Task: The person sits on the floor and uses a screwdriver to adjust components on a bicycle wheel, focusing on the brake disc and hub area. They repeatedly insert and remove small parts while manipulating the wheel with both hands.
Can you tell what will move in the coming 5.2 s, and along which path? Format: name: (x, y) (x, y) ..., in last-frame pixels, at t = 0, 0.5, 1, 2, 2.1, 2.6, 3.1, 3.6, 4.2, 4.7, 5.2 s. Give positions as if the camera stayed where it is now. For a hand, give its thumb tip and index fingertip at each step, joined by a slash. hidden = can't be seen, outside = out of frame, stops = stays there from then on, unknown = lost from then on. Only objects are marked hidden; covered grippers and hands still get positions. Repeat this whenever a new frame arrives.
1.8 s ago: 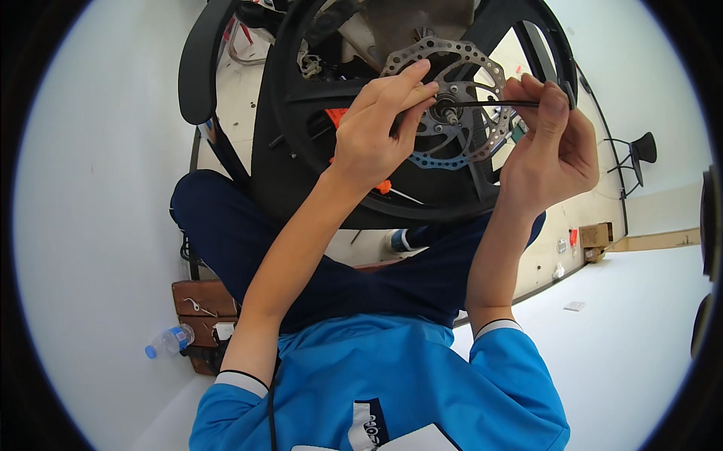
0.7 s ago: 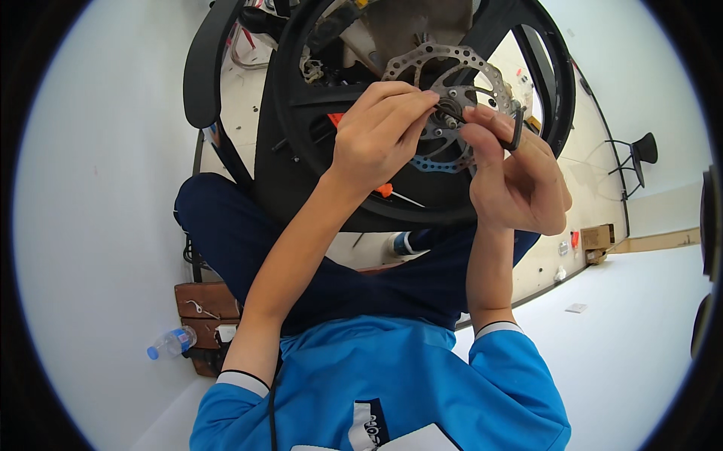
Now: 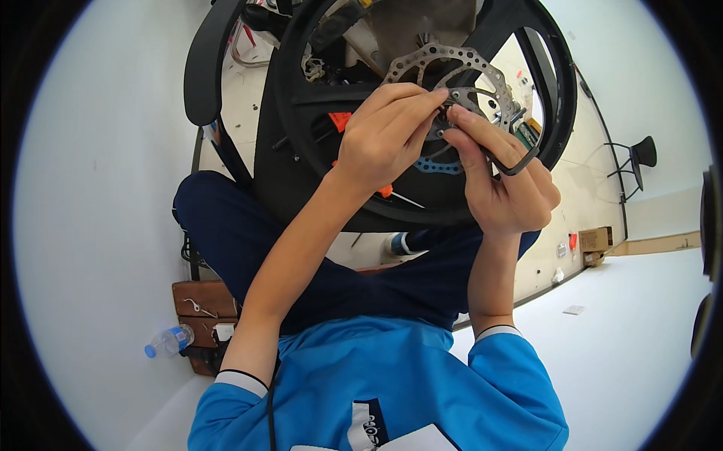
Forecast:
black L-shaped hex key: (493, 156) (490, 149) (483, 158) (507, 151) (504, 146) (507, 136) (492, 126) (493, 129) (490, 146) (482, 157) (490, 145)
left hand: (425, 110)/(445, 90) (427, 113)/(446, 93) (426, 113)/(442, 92) (429, 104)/(435, 71) (428, 103)/(425, 64) (430, 99)/(420, 42) (430, 106)/(433, 70) (432, 103)/(441, 88) (429, 106)/(444, 93) (427, 108)/(447, 97) (423, 103)/(441, 91)
right hand: (451, 132)/(465, 112) (444, 126)/(466, 105) (438, 135)/(459, 115) (471, 138)/(479, 120) (474, 136)/(481, 119) (477, 123)/(481, 109) (446, 115)/(469, 105) (458, 115)/(466, 97) (455, 119)/(470, 104) (462, 126)/(460, 109) (459, 128)/(449, 109)

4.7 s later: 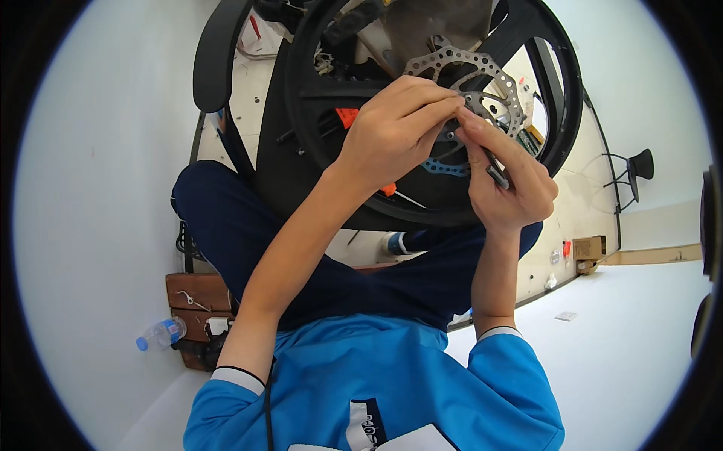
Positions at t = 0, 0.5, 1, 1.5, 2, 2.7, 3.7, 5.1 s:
black L-shaped hex key: (490, 162) (499, 152) (499, 148) (502, 143) (504, 152) (504, 146) (499, 149) (492, 96)
left hand: (437, 111)/(458, 102) (434, 105)/(453, 95) (440, 108)/(455, 98) (441, 106)/(455, 95) (447, 116)/(469, 102) (452, 117)/(475, 106) (443, 119)/(467, 111) (446, 92)/(464, 75)
right hand: (472, 131)/(473, 115) (469, 133)/(463, 113) (472, 122)/(478, 112) (464, 117)/(484, 104) (468, 130)/(487, 118) (477, 134)/(504, 122) (468, 132)/(476, 113) (520, 117)/(516, 108)

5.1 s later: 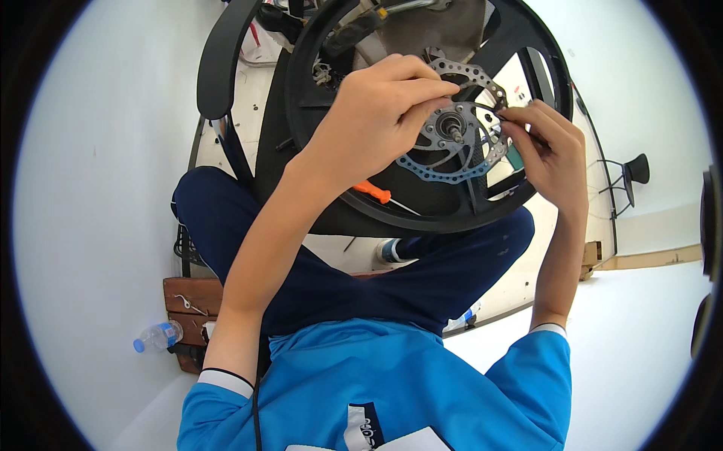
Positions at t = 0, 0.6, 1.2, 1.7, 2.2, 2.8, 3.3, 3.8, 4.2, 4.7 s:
black L-shaped hex key: (482, 106) (495, 117) (479, 92) (451, 84) (475, 71) (473, 66) (471, 70) (490, 88) (492, 100) (489, 106)
left hand: (437, 103)/(454, 86) (450, 113)/(459, 104) (449, 119)/(454, 111) (461, 120)/(459, 110) (470, 118)/(461, 114) (450, 110)/(450, 102) (462, 116)/(459, 112) (460, 120)/(461, 110) (456, 123)/(458, 112) (485, 89)/(447, 84)
right hand: (510, 126)/(506, 117) (486, 120)/(481, 117) (479, 106)/(481, 103) (484, 102)/(482, 105) (489, 62)/(484, 39) (491, 56)/(492, 38) (482, 54)/(479, 32) (501, 85)/(511, 57) (488, 111)/(518, 90) (483, 112)/(515, 90)

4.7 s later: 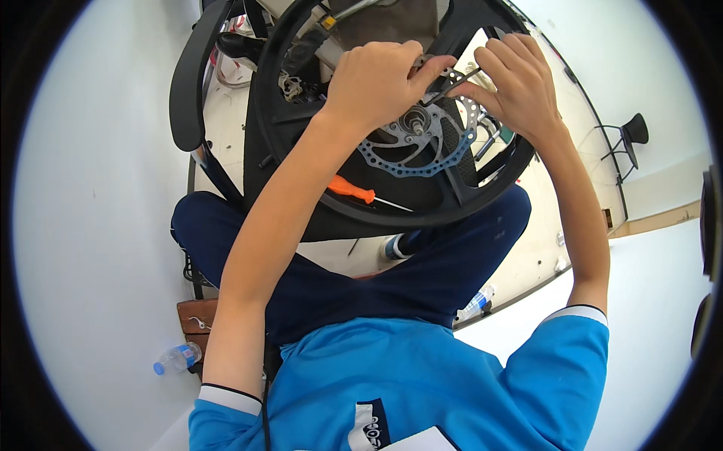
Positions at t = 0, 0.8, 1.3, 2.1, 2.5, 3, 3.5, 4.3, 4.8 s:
black L-shaped hex key: (454, 86) (433, 141) (426, 149) (439, 141) (443, 125) (429, 62) (404, 47) (414, 47) (423, 55)
left hand: (447, 70)/(409, 72) (445, 66)/(392, 81) (424, 59)/(409, 55) (413, 110)/(427, 100) (402, 102)/(416, 91) (410, 109)/(410, 100) (420, 103)/(411, 100) (422, 105)/(418, 102) (411, 60)/(408, 57)
right hand: (450, 94)/(479, 64) (419, 178)/(434, 178) (420, 188)/(410, 200) (446, 181)/(432, 195) (481, 158)/(466, 164) (449, 21)/(458, 27) (394, 16)/(403, 20) (424, 67)/(425, 14) (434, 75)/(439, 21)

